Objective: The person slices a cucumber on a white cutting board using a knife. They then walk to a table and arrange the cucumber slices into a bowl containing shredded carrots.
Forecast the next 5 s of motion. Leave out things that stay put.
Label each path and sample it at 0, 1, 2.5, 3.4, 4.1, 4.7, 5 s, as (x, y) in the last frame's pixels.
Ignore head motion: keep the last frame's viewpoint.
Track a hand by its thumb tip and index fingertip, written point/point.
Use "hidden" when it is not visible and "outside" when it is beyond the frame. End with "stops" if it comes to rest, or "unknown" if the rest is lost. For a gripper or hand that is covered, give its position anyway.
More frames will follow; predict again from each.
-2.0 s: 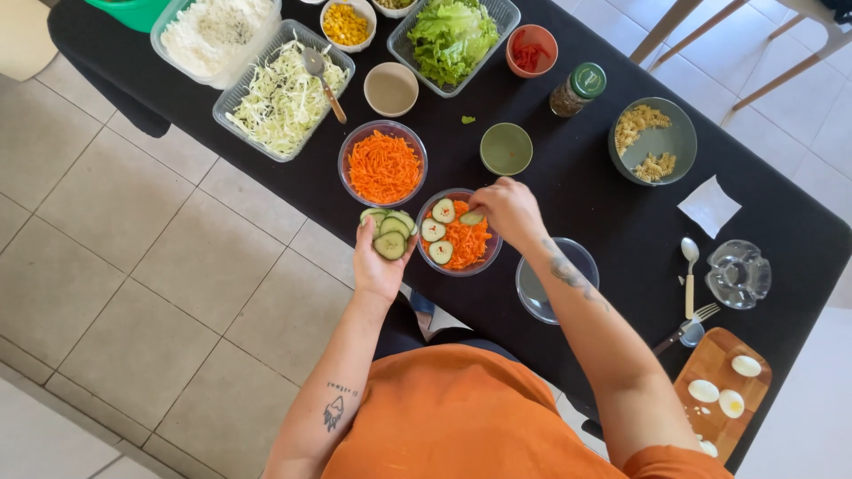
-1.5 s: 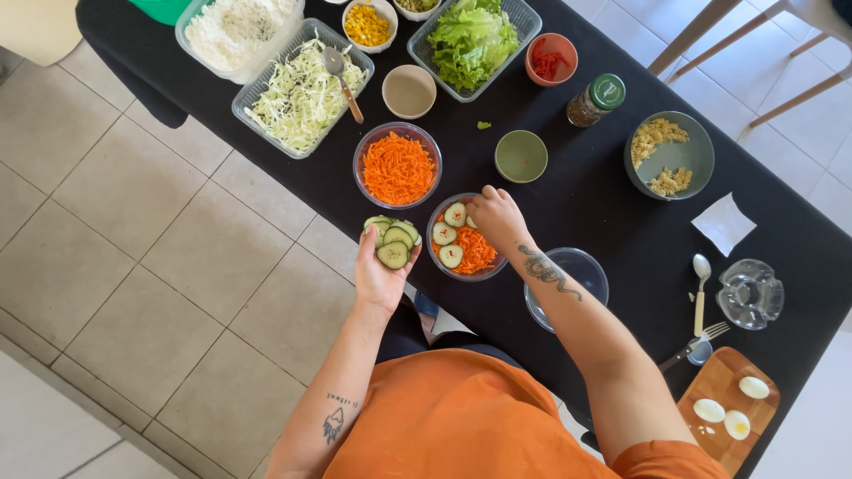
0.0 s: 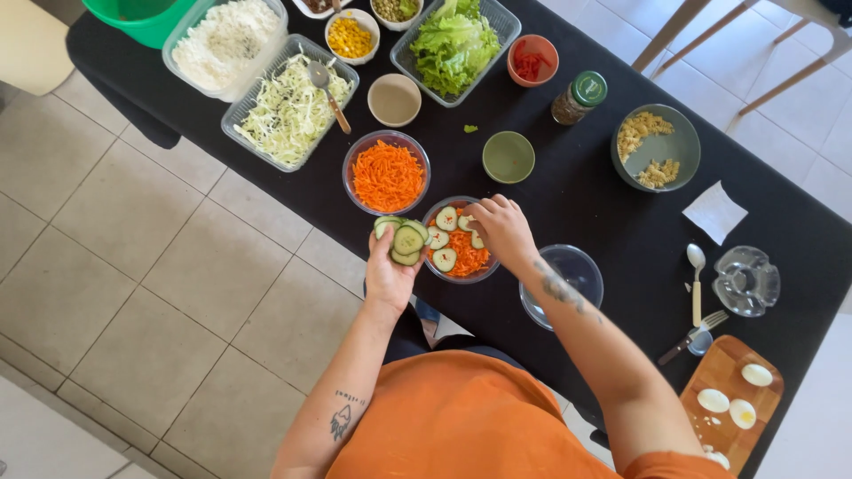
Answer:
stack of cucumber slices: (403, 239) (427, 236) (404, 247) (399, 254) (400, 254) (413, 246) (424, 233)
cucumber slice: (466, 222) hidden (490, 210) (490, 210) (490, 210) hidden hidden
cucumber slice: hidden (437, 259) (480, 246) stops
left hand: (390, 224)/(386, 223) (421, 224)/(414, 220) (400, 234)/(396, 234) (393, 243)/(390, 240) (393, 243)/(390, 242) (407, 236)/(402, 231) (421, 219)/(415, 215)
right hand: (467, 229)/(466, 219) (445, 258)/(458, 247) (480, 238)/(479, 232) (484, 246)/(477, 234) (472, 236)/(475, 227) (455, 227)/(458, 215) (449, 231)/(456, 221)

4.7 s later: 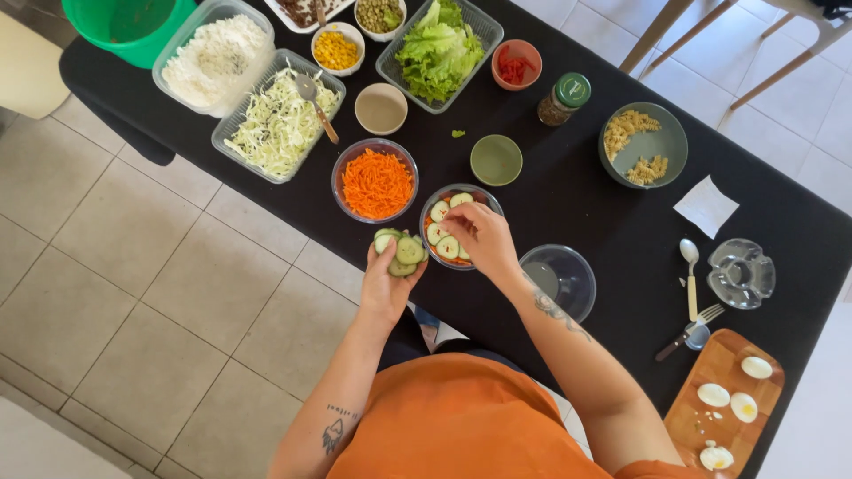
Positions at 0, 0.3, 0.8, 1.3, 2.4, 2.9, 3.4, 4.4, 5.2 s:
stack of cucumber slices: (401, 251) (411, 238) (386, 242) (402, 236) (401, 234) (417, 235) (402, 235) (409, 243) (411, 244)
left hand: (394, 241)/(390, 236) (408, 224)/(403, 220) (377, 230)/(374, 229) (391, 222)/(391, 221) (391, 227)/(390, 220) (403, 225)/(412, 215) (385, 226)/(391, 218) (398, 228)/(406, 221) (400, 230)/(406, 223)
right hand: (441, 231)/(443, 218) (434, 235)/(440, 224) (454, 229)/(457, 220) (422, 232)/(424, 225) (426, 214)/(429, 203) (419, 244)/(424, 222) (469, 202)/(466, 196) (465, 225)/(468, 222) (468, 225)/(468, 220)

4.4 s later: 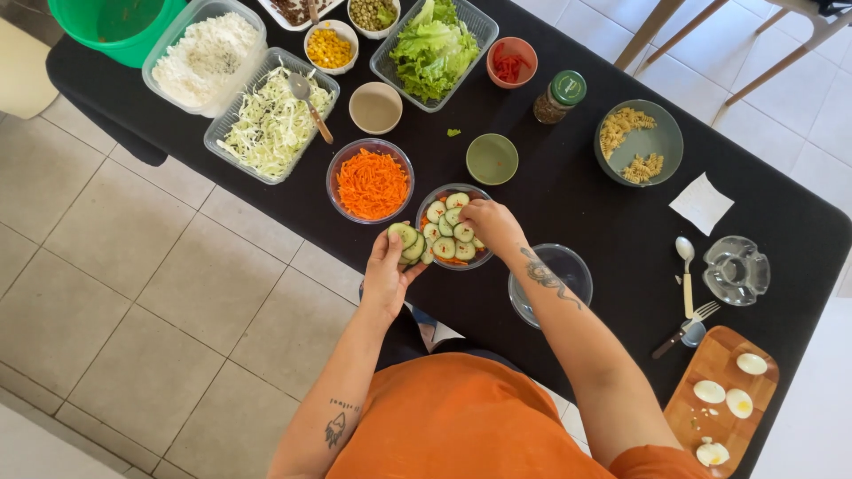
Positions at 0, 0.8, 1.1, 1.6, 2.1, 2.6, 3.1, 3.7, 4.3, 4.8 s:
stack of cucumber slices: (406, 243) (408, 244) (410, 245) (418, 240) (348, 223) (261, 157) (279, 163) (269, 171) (275, 179) (262, 177)
cucumber slice: hidden hidden hidden hidden (400, 172) (363, 197) (346, 190) stops
cucumber slice: hidden hidden hidden hidden hidden hidden (288, 149) (329, 180) (309, 172) (309, 172)
cucumber slice: hidden hidden hidden hidden hidden hidden hidden (281, 159) (292, 167) (334, 165)
left hand: (395, 229)/(403, 222) (397, 231)/(403, 224) (396, 233)/(401, 226) (405, 234)/(406, 222) (355, 221)/(345, 203) (258, 162)/(261, 139) (295, 166)/(287, 148) (269, 164)/(265, 158) (281, 171)/(276, 163) (271, 175)/(259, 159)
right hand: (463, 224)/(465, 221) (465, 225)/(466, 219) (466, 224)/(466, 221) (463, 196)/(462, 189) (405, 179)/(408, 168) (365, 194)/(368, 183) (304, 157)/(305, 141) (342, 178)/(342, 169) (307, 150)/(313, 147) (341, 165)/(344, 158)

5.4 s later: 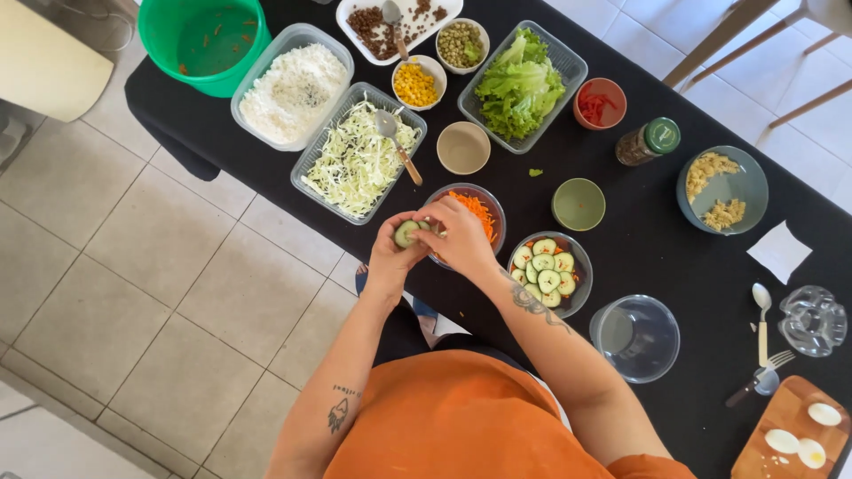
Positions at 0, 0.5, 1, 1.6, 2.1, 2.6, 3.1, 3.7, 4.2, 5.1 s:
stack of cucumber slices: (409, 234) (417, 232) (414, 226) (395, 233) (397, 233) (412, 231) (404, 235) (415, 232) (428, 224) hidden
cucumber slice: hidden hidden (416, 223) (457, 197) stops
cucumber slice: hidden hidden hidden hidden hidden (418, 228) (474, 216) hidden hidden (479, 242)
left hand: (427, 244)/(408, 216) (436, 243)/(421, 213) (437, 233)/(415, 207) (416, 240)/(389, 215) (420, 241)/(394, 214) (436, 242)/(412, 210) (427, 247)/(403, 217) (442, 244)/(416, 211) (450, 237)/(431, 204) (437, 245)/(430, 220)
right hand: (414, 233)/(417, 217) (424, 237)/(436, 228) (423, 225)/(433, 221) (461, 202)/(462, 201) (447, 211)/(443, 206) (426, 230)/(433, 217) (475, 205)/(475, 211) (436, 231)/(435, 215) (441, 223)/(440, 212) (478, 230)/(476, 219)

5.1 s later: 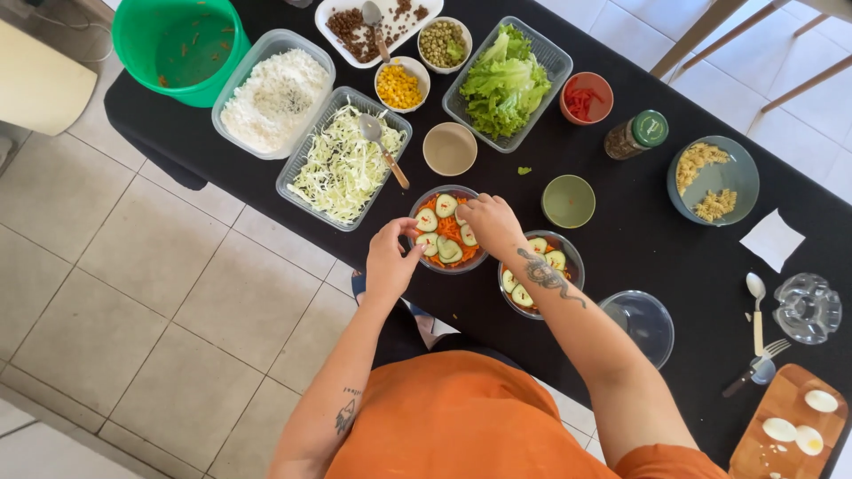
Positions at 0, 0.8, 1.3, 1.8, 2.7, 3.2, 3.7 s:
left hand: (424, 251)/(416, 226) (415, 261)/(407, 236) (372, 293)/(361, 271) (270, 449)/(253, 446) outside outside outside
right hand: (468, 232)/(465, 221) (465, 245)/(468, 240) (458, 245)/(448, 230) (302, 310)/(301, 305) outside outside outside

